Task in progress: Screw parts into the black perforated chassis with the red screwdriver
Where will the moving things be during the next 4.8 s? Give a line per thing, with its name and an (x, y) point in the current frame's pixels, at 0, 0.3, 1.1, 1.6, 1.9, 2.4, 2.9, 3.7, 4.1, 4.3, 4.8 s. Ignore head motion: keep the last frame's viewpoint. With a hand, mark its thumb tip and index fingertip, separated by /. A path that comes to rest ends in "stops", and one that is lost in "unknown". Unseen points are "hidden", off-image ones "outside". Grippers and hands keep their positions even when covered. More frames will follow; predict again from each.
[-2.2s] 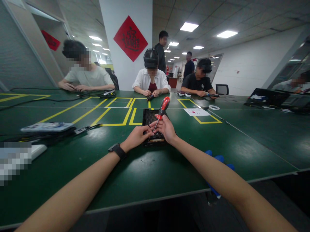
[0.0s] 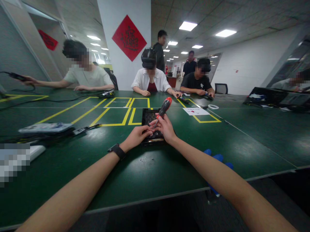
red and black screwdriver: (159, 116) (159, 117) (173, 111) (165, 118) (170, 115) (168, 117) (169, 117) (169, 116) (168, 116) (164, 117) (161, 118)
left hand: (152, 133)/(153, 134) (153, 133)/(152, 133) (151, 130)/(152, 129) (151, 130)/(151, 137) (150, 130)/(150, 126) stops
right hand: (159, 117)/(157, 115) (159, 118)/(157, 115) (169, 111)/(169, 109) (163, 120)/(163, 116) (169, 113)/(167, 114) (167, 114)/(166, 117) (169, 113)/(166, 116) (167, 114)/(165, 116) (165, 114)/(164, 116) (159, 118)/(159, 118) (157, 122)/(156, 117)

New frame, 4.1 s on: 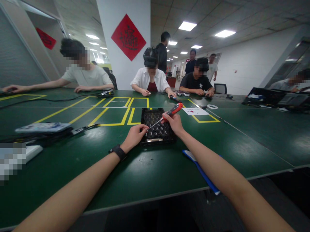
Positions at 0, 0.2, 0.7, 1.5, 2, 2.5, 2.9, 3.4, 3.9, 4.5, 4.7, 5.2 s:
red and black screwdriver: (167, 115) (163, 117) (160, 118) (170, 114) (170, 115) (169, 115) (175, 113) (178, 119) (177, 119) (175, 118) stops
left hand: (147, 128)/(149, 129) (148, 128)/(149, 129) (147, 128)/(149, 128) (153, 130)/(156, 131) (154, 131)/(159, 135) (154, 131)/(159, 136) (154, 131)/(159, 136) (153, 132)/(160, 135) (153, 130)/(159, 132) (150, 128)/(155, 131) stops
right hand: (164, 114)/(163, 116) (158, 118)/(158, 117) (156, 122)/(155, 117) (167, 113)/(167, 114) (166, 114)/(166, 115) (165, 114)/(165, 115) (173, 110)/(172, 112) (180, 117)/(178, 118) (177, 115)/(175, 118) (175, 115)/(174, 118) stops

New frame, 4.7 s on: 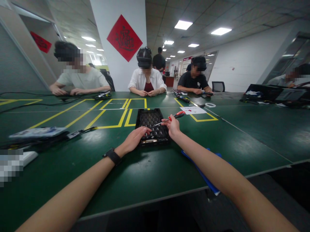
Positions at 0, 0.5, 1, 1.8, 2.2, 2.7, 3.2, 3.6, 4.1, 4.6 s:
red and black screwdriver: (170, 119) (170, 118) (165, 115) (162, 116) (161, 114) (159, 114) (157, 114) (158, 115) (154, 115) (155, 115)
left hand: (146, 129)/(152, 131) (147, 129)/(152, 130) (158, 130)/(156, 130) (156, 133)/(156, 133) (157, 133)/(154, 133) (156, 132)/(155, 132) stops
right hand: (172, 115)/(170, 118) (170, 115)/(169, 117) (162, 114)/(163, 114) (161, 117)/(157, 114) (160, 117)/(157, 113) (159, 117)/(156, 114) (158, 118)/(154, 114) (156, 118)/(153, 119) (154, 119)/(152, 118) (153, 120)/(153, 119)

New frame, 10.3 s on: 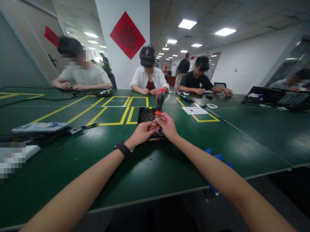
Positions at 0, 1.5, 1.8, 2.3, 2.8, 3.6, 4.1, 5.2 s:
right hand: (157, 118)/(156, 117) (157, 118)/(156, 117) (157, 118)/(157, 115) (162, 115)/(159, 111) (166, 113)/(159, 112) (164, 114)/(159, 113) (164, 114)/(159, 112) (164, 114)/(160, 111)

